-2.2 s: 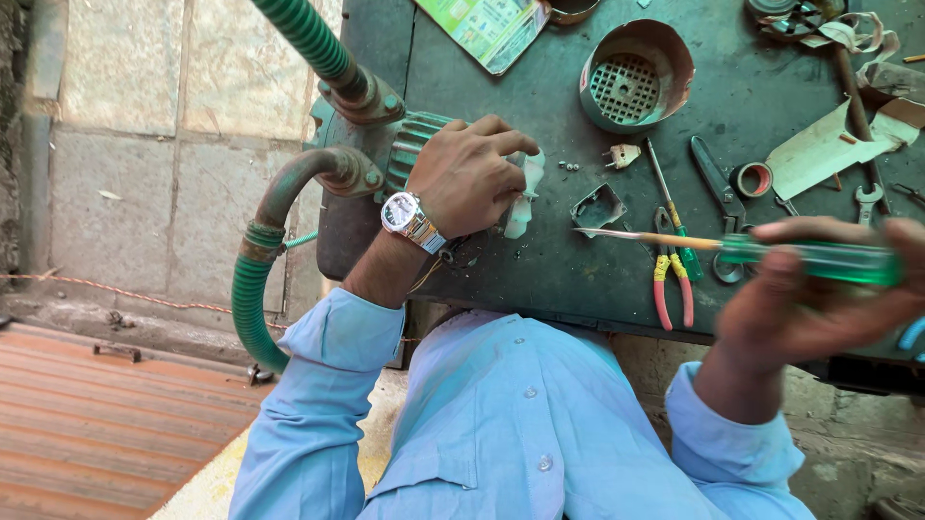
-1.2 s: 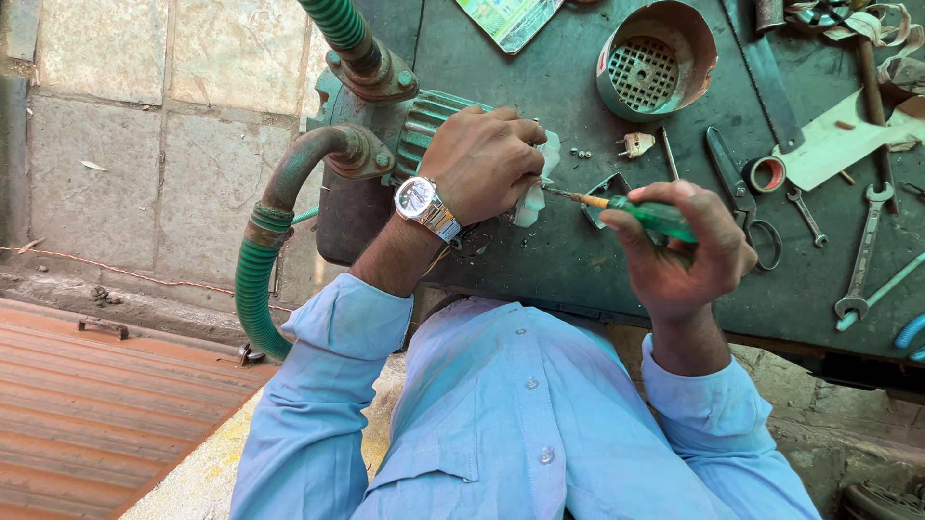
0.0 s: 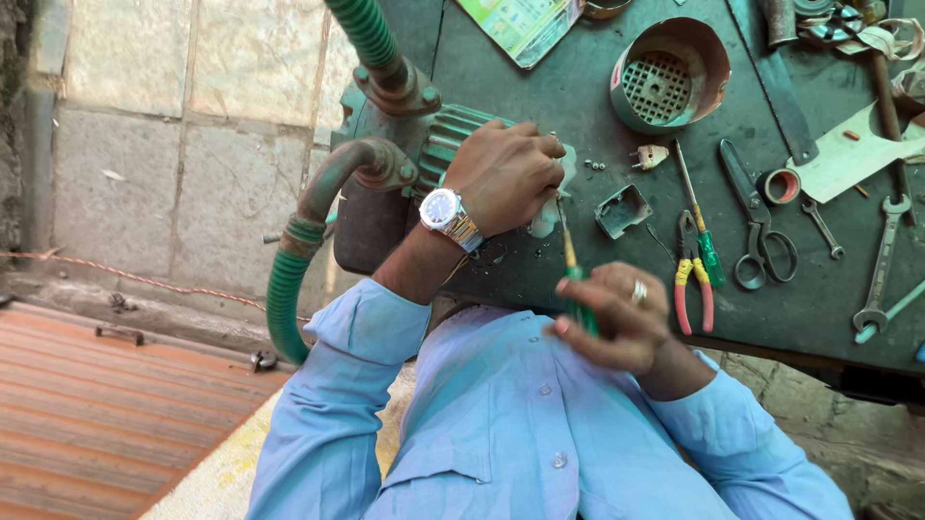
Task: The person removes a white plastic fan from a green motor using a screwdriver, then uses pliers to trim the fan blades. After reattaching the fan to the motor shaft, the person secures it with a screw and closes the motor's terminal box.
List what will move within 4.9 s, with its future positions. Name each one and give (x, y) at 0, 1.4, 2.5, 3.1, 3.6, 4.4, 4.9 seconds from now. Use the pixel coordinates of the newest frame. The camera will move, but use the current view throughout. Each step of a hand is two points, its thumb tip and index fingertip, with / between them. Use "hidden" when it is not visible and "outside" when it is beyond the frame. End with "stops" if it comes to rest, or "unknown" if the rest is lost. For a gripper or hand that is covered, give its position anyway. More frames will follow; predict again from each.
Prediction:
large green-handled screwdriver: (572, 267) (596, 243) (621, 251) (767, 285) (737, 225) (756, 214) (756, 214)
left hand: (550, 187)/(539, 185) (558, 196)/(569, 161) (567, 188)/(561, 158) (566, 140)/(572, 128) (522, 105)/(515, 104) (528, 104)/(516, 111) (529, 102)/(514, 114)
right hand: (548, 320)/(567, 318) (642, 295)/(623, 298) (687, 302)/(663, 299) (810, 264)/(868, 232) (776, 152)/(786, 127) (628, 194)/(597, 163) (622, 240)/(647, 177)

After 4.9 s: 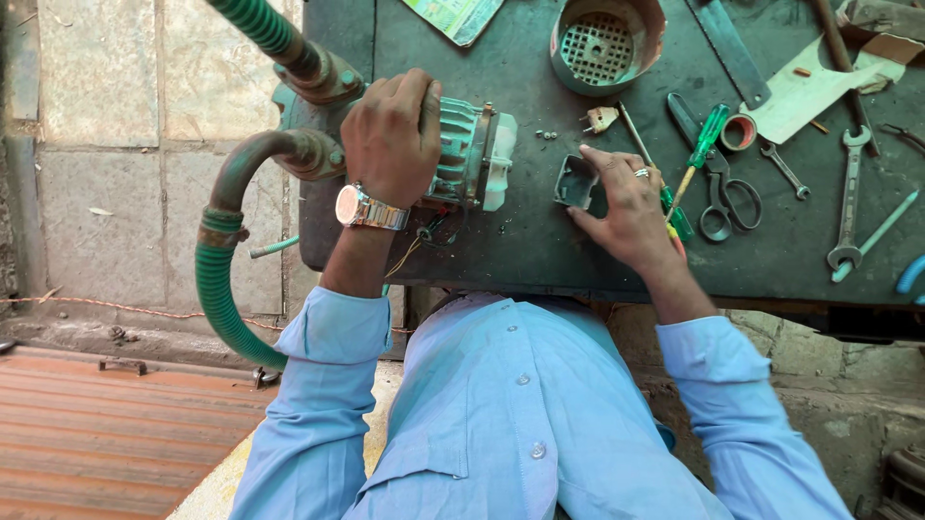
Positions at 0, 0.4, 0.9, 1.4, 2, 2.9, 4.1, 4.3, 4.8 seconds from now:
green terminal box cover: (577, 182) (551, 191) (571, 165) (587, 158) (540, 213) stops
left hand: (438, 85)/(428, 99) (438, 84)/(428, 99) (435, 89)/(423, 102) (437, 93)/(426, 104) (431, 143)/(431, 125) (395, 309)/(391, 308) (347, 301)/(344, 309) (355, 286)/(353, 300) (428, 243)/(417, 242)
right hand: (576, 214)/(587, 148) (551, 226)/(556, 160) (558, 191)/(590, 132) (571, 187)/(596, 140) (537, 242)/(529, 199) (533, 243)/(529, 203) stops

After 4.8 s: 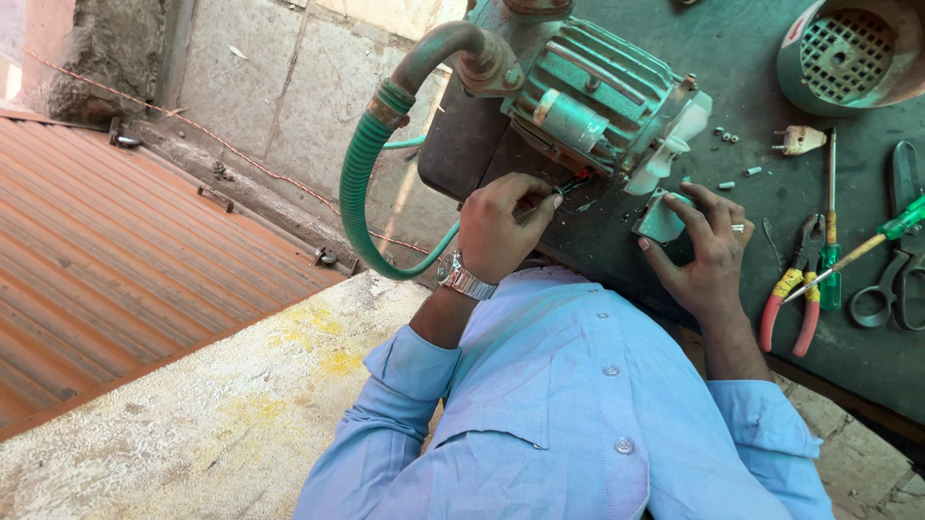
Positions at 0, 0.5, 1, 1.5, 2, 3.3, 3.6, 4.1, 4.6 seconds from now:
green terminal box cover: (662, 217) (666, 217) (665, 220) (667, 220) (669, 219) (671, 217) (687, 215) (675, 222) (671, 218)
motor wires with yellow leads: (559, 191) (565, 200) (558, 208) (560, 210) (563, 214) (567, 214) (593, 199) stops
left hand: (559, 198)/(547, 193) (568, 205)/(555, 197) (575, 181)/(570, 176) (574, 181)/(573, 180) (566, 182)/(568, 192) (555, 186)/(551, 210) (536, 176)/(523, 175) (544, 164)/(533, 167) (567, 197)/(560, 181)
right hand: (642, 241)/(666, 200) (644, 241)/(668, 203) (645, 242)/(667, 205) (645, 241)/(667, 204) (646, 242)/(669, 202) (648, 245)/(693, 190) (659, 237)/(712, 192) (649, 249)/(690, 199) (648, 244)/(697, 196)

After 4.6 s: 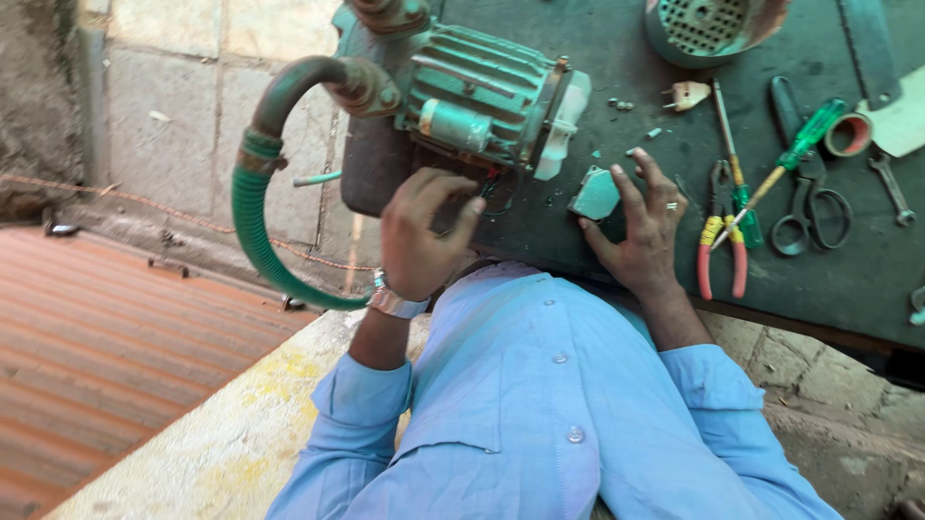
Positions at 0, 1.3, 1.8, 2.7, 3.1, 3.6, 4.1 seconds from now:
motor wires with yellow leads: (487, 192) (460, 200) (454, 212) (483, 227) stops
left hand: (477, 201)/(467, 187) (468, 204)/(488, 188) (457, 212)/(476, 200) (473, 228)/(488, 207) (472, 226)/(481, 206) (472, 226)/(486, 208) (471, 205)/(475, 176)
right hand: (583, 223)/(612, 168) (571, 202)/(613, 161) (576, 198)/(617, 164) (521, 210)/(511, 206) (500, 196)/(494, 209) (503, 202)/(496, 207) (574, 193)/(578, 195)

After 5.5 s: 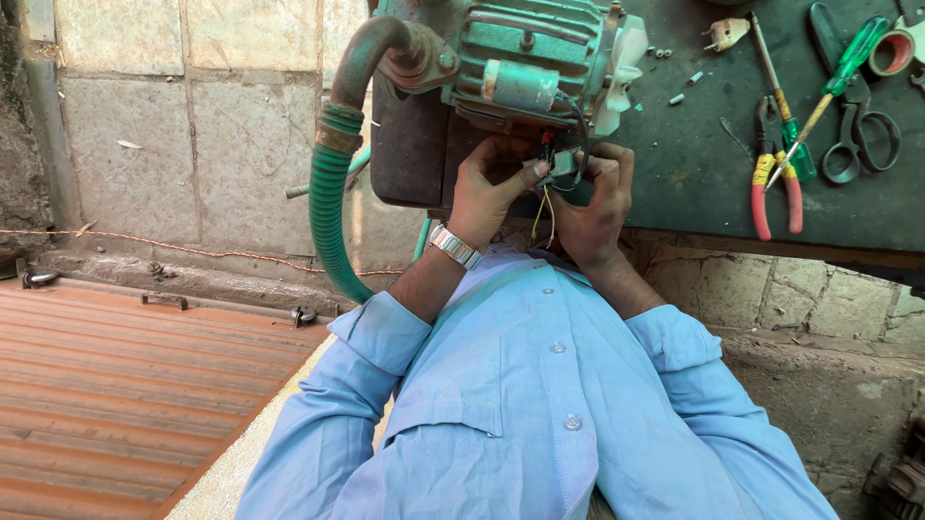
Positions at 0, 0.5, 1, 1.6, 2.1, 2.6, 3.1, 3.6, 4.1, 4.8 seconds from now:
green terminal box cover: (565, 165) (557, 148) (559, 145) (568, 144) (574, 143) (564, 139) (549, 134) (545, 133) (552, 136) (549, 141)
motor wires with yellow leads: (546, 196) (538, 181) (534, 175) (534, 176) (536, 176) (532, 190) stops
left hand: (540, 166)/(527, 148) (522, 150)/(520, 144) (526, 145)/(528, 145) (523, 151)/(530, 151) (533, 154)/(533, 146) (536, 163)/(535, 150) (532, 161)/(539, 157) (534, 156)/(540, 153) (540, 161)/(529, 145) (536, 163)/(541, 157)
right hand: (539, 178)/(581, 160) (553, 163)/(577, 154) (554, 155)/(577, 131) (541, 168)/(592, 141) (568, 174)/(587, 169) (558, 169)/(577, 164) (559, 158)/(557, 159) (558, 159)/(567, 143) (546, 163)/(575, 130) (561, 162)/(572, 140)

